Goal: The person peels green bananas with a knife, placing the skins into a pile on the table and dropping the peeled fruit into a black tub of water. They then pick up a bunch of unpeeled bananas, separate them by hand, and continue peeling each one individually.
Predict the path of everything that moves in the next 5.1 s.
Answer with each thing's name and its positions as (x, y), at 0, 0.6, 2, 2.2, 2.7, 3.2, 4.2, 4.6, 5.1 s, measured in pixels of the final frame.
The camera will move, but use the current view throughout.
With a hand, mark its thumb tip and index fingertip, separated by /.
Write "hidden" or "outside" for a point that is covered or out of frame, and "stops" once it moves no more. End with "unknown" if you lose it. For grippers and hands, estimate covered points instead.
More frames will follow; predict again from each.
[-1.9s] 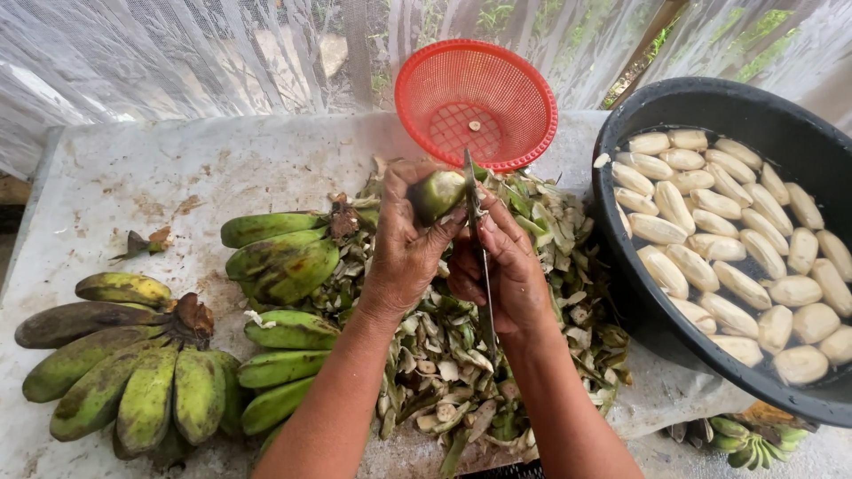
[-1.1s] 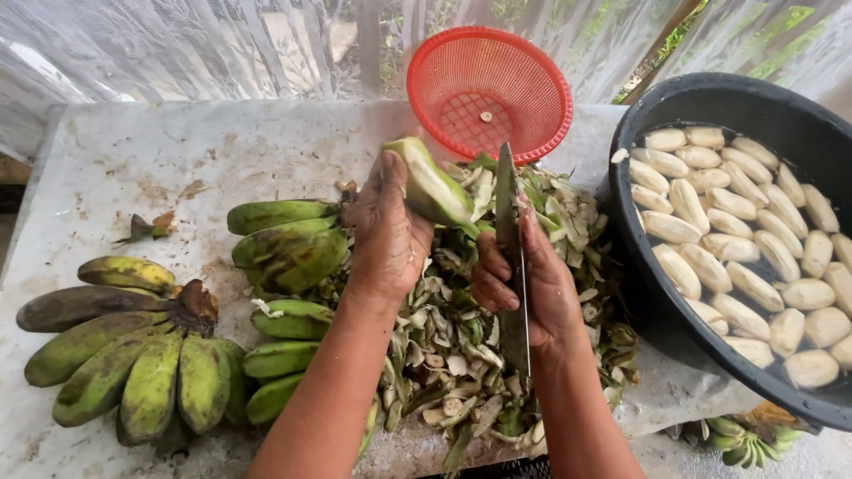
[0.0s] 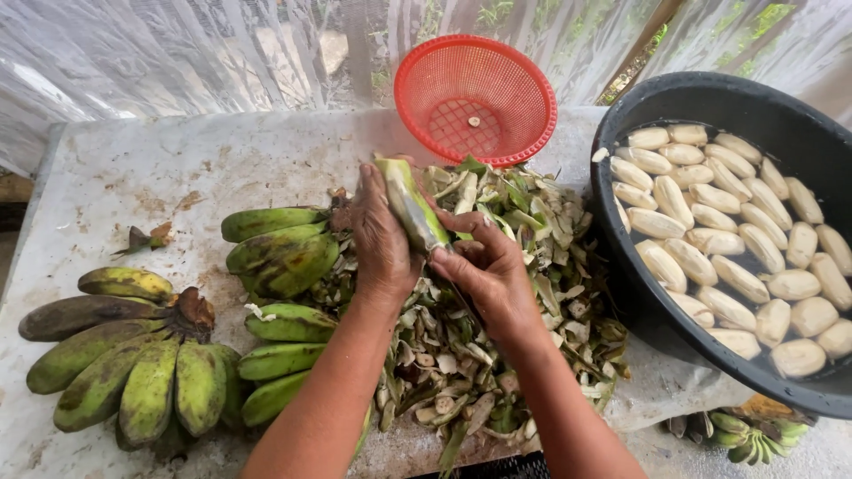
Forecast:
green banana: (411, 206) (430, 205) (451, 199) (467, 226) (438, 200) (442, 200) (427, 206) (444, 224) (444, 225)
kitchen knife: (450, 273) (490, 279) (498, 266) (557, 249) (491, 280) (476, 278) (471, 271) (532, 255) (486, 269)
left hand: (355, 172)/(405, 163) (392, 175)/(421, 166) (472, 203)/(462, 159) (467, 209)/(480, 172) (415, 177)/(438, 152) (439, 199)/(441, 166) (397, 170)/(437, 171) (426, 173)/(462, 185) (432, 182)/(462, 196)
right hand: (438, 257)/(437, 221) (471, 240)/(471, 186) (498, 241)/(489, 207) (565, 204)/(556, 171) (475, 270)/(473, 210) (482, 242)/(473, 206) (464, 267)/(462, 227) (535, 222)/(523, 192) (470, 272)/(482, 195)

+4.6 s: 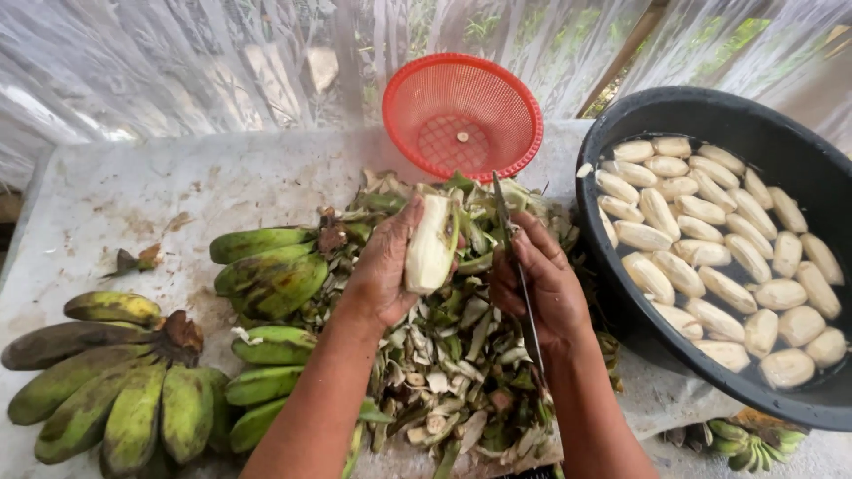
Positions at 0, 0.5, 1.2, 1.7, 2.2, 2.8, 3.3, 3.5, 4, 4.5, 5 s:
green banana: (431, 243) (431, 244) (421, 230) (410, 217) (415, 212) (412, 209) (427, 214) (434, 216) (435, 216) (417, 210) (407, 208)
kitchen knife: (519, 273) (473, 288) (524, 286) (487, 281) (460, 288) (457, 285) (495, 279) (471, 279) (476, 275) (513, 280) (461, 284)
left hand: (412, 194)/(448, 204) (418, 203)/(449, 215) (390, 191)/(429, 185) (385, 194)/(402, 169) (393, 200)/(407, 176) (396, 207)/(395, 176) (413, 205)/(427, 173) (415, 209)/(438, 180) (443, 216)/(443, 180) (392, 198)/(415, 173) (378, 191)/(400, 182)
right hand: (521, 240)/(509, 209) (457, 291)/(469, 213) (529, 243)/(482, 230) (461, 286)/(484, 253) (443, 292)/(451, 230) (463, 254)/(455, 231) (484, 259)/(504, 201) (453, 270)/(472, 201) (472, 234)/(462, 210) (531, 231)/(503, 225) (449, 292)/(465, 225)

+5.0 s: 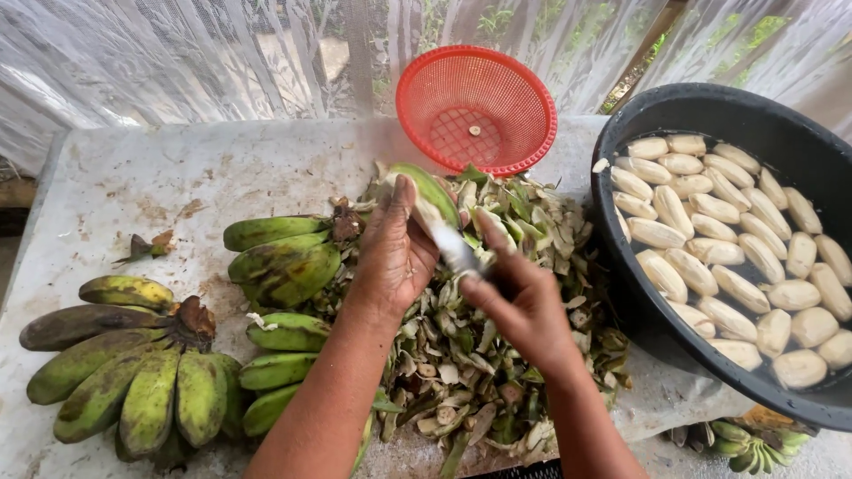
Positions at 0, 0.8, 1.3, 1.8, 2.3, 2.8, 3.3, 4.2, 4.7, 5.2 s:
green banana: (425, 200) (431, 205) (433, 210) (438, 208) (434, 213) (433, 208) (440, 204) (441, 207) (442, 197) (446, 205)
kitchen knife: (477, 277) (481, 294) (536, 261) (479, 269) (488, 281) (555, 274) (486, 285) (482, 303) (486, 291) (495, 281)
left hand: (397, 181)/(417, 173) (403, 183)/(426, 175) (393, 181)/(428, 173) (402, 184)/(438, 178) (411, 196)/(422, 171) (404, 182)/(430, 179) (405, 182)/(440, 175) (419, 187)/(444, 182) (424, 194)/(435, 170) (429, 197)/(440, 176)
right hand: (464, 284)/(481, 218) (473, 265)/(467, 226) (529, 227)/(539, 187) (463, 270)/(469, 214) (488, 245)/(475, 226) (559, 243)/(544, 205) (459, 298)/(481, 221) (475, 281)/(476, 237) (470, 284)/(500, 210) (476, 267)/(477, 211)

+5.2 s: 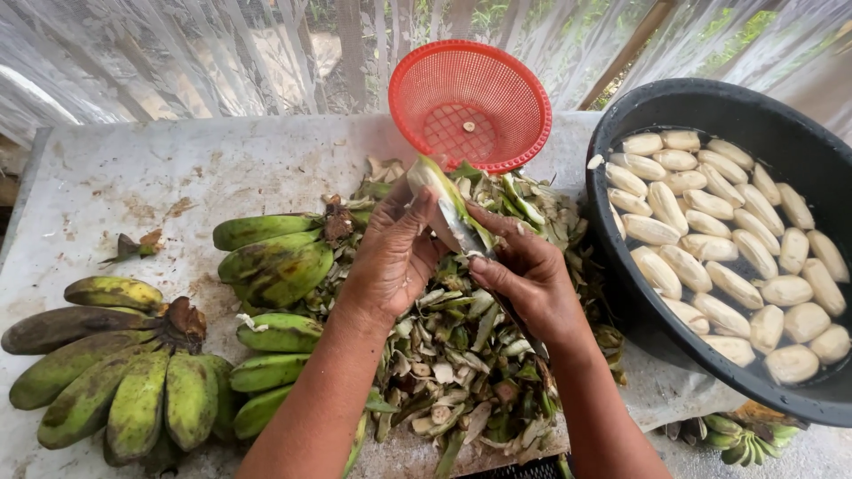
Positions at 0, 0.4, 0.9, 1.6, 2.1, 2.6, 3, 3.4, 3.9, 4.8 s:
green banana: (439, 202) (453, 202) (431, 191) (441, 210) (460, 225) (437, 215) (444, 221) (443, 222) (465, 237) (454, 240)
kitchen knife: (490, 279) (492, 274) (529, 266) (492, 279) (523, 300) (540, 249) (491, 280) (485, 268) (528, 267) (492, 259)
left hand: (422, 195)/(433, 172) (448, 213)/(447, 169) (397, 179)/(419, 152) (414, 186)/(443, 184) (436, 199)/(461, 188) (412, 183)/(451, 171) (423, 195)/(453, 184) (424, 196)/(450, 180) (449, 208)/(474, 192) (439, 210)/(464, 191)
right hand: (471, 265)/(471, 208) (496, 235)/(492, 219) (525, 232)/(536, 184) (464, 299)/(470, 217) (524, 277)/(505, 243) (522, 252)/(534, 212) (470, 299)/(468, 222) (463, 275)/(463, 227) (543, 241)/(524, 202) (470, 266)/(492, 196)

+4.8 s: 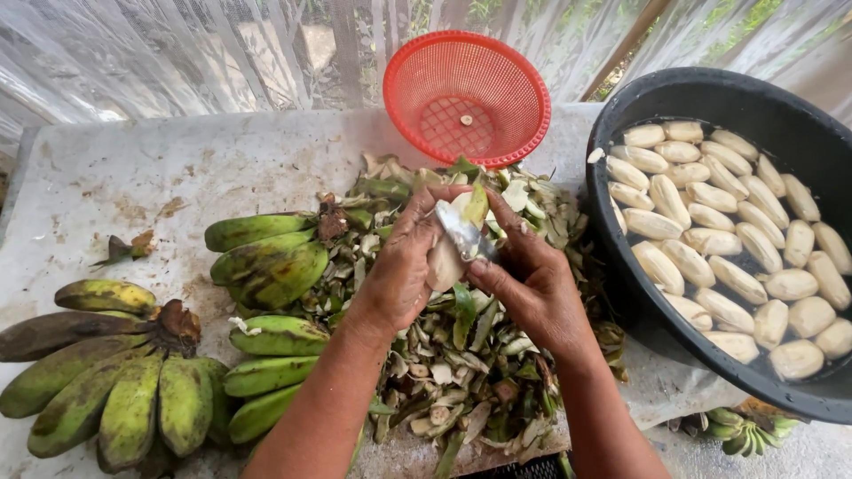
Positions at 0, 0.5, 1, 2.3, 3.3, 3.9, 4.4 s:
green banana: (453, 239) (450, 232) (444, 227) (449, 235) (437, 217) (431, 215) (439, 213)
kitchen knife: (493, 259) (548, 260) (480, 286) (506, 254) (537, 279) (488, 255) (486, 298)
left hand: (438, 209)/(463, 189) (427, 194)/(464, 181) (417, 191)/(453, 184) (424, 193)/(461, 189) (408, 178)/(443, 176) (417, 189)/(434, 164) (406, 181)/(439, 159)
right hand: (469, 267)/(491, 194) (566, 225)/(525, 195) (452, 305)/(492, 189) (480, 268)/(488, 194) (539, 254)/(500, 224) (471, 253)/(474, 268) (476, 284)/(478, 300)

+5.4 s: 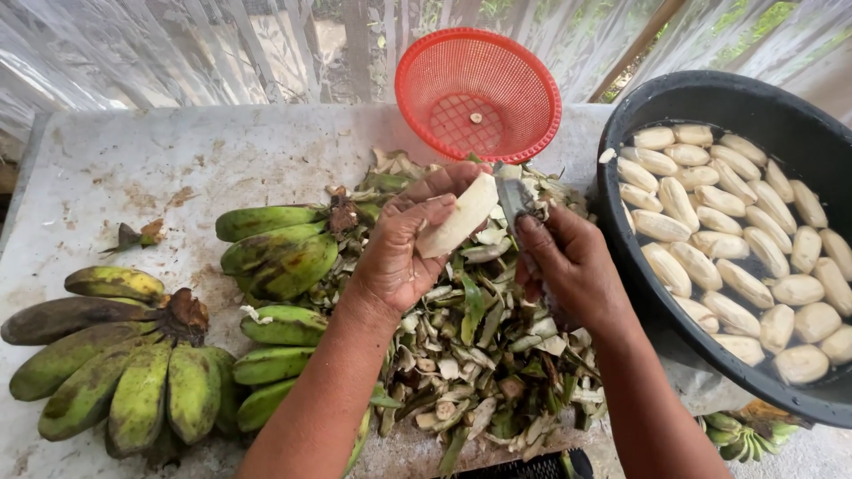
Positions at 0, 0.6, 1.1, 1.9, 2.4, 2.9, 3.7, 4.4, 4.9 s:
kitchen knife: (528, 239) (527, 239) (473, 300) (525, 235) (516, 248) (512, 254) (525, 236) (504, 251) (514, 224)
left hand: (449, 202)/(466, 168) (449, 207)/(463, 165) (452, 209)/(460, 170) (461, 219)/(475, 181) (455, 214)/(470, 181) (445, 201)/(463, 167) (444, 197)/(469, 168) (439, 192)/(459, 174) (453, 204)/(465, 181)
right hand: (525, 222)/(521, 244) (526, 223)/(525, 245) (459, 301)/(474, 302) (519, 212)/(522, 237) (505, 244)/(506, 264) (512, 241)/(508, 263) (521, 218)/(522, 246) (497, 250)/(490, 218) (506, 218)/(515, 161)

